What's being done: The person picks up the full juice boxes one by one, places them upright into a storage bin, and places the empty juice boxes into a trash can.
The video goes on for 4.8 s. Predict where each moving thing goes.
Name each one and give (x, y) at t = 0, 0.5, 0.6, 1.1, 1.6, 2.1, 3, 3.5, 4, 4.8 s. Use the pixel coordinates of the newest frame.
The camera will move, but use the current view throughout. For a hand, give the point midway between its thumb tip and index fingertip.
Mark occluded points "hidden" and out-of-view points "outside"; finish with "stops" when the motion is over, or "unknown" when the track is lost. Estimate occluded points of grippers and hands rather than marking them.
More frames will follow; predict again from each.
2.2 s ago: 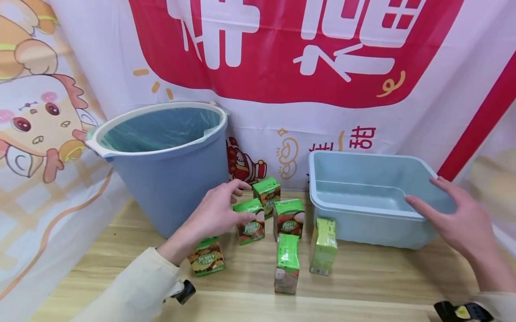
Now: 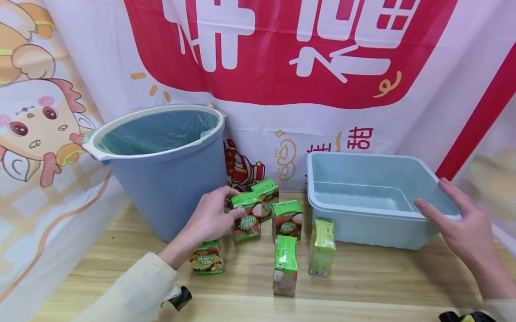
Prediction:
green and red juice box: (247, 216) (249, 199) (249, 197) (264, 184) (270, 175) (292, 161) (336, 157) (347, 172) (349, 185) (355, 195)
left hand: (239, 202) (241, 182) (242, 178) (252, 166) (258, 155) (278, 140) (321, 134) (336, 151) (339, 168) (348, 186)

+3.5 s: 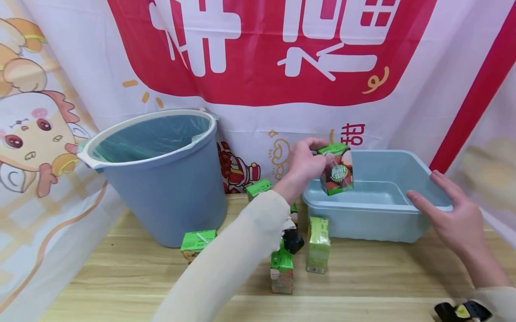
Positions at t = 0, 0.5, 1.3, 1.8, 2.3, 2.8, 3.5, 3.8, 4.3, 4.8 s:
green and red juice box: (336, 169) (340, 182) (347, 192) (346, 194) stops
left hand: (327, 149) (331, 165) (342, 183) (339, 176) (339, 164) (306, 156) (271, 184) (269, 202) (272, 221) (282, 242)

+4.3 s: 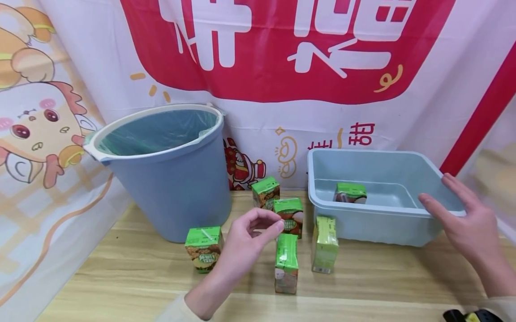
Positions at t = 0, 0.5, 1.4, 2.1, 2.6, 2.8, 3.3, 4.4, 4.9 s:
green and red juice box: (286, 263) (286, 263) (287, 265) (287, 261) (288, 262) (288, 261) (287, 257) (300, 186) (326, 161)
left hand: (279, 220) (288, 242) (291, 247) (287, 246) (286, 250) (287, 249) (285, 239) (293, 163) (317, 140)

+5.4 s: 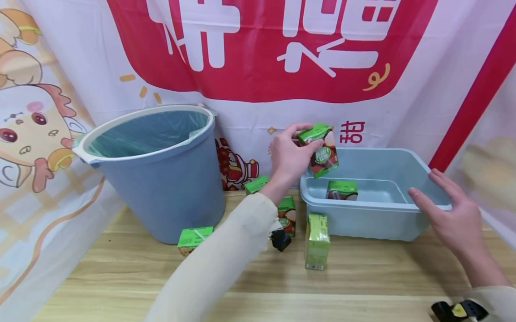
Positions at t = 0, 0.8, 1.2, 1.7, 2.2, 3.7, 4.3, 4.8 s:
green and red juice box: (320, 150) (327, 163) (330, 169) (333, 173) (331, 179) (324, 181) stops
left hand: (313, 132) (323, 148) (329, 157) (330, 164) (325, 171) (323, 165) (318, 179) (310, 202)

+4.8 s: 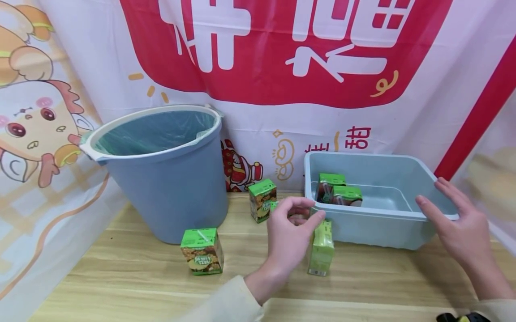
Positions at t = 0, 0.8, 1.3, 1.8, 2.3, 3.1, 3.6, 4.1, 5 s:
yellow-green pear juice box: (321, 248) (322, 246) (319, 245) (323, 247) (323, 247) (327, 243) (338, 236) (350, 216) (360, 184)
left hand: (316, 207) (326, 230) (318, 233) (319, 235) (320, 238) (325, 231) (335, 220) (347, 197) (356, 167)

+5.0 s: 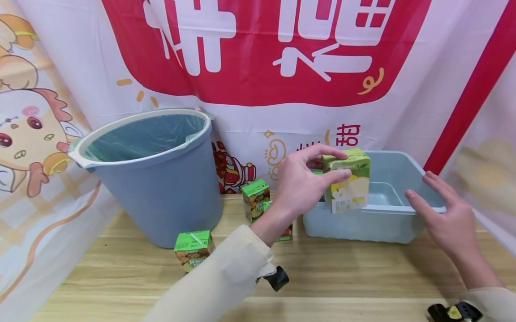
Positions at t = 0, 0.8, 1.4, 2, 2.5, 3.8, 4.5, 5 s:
yellow-green pear juice box: (347, 181) (354, 159) (363, 163) (369, 181) (370, 190) (365, 194) stops
left hand: (343, 164) (350, 147) (357, 150) (365, 168) (363, 182) (354, 157) (304, 156) (223, 157)

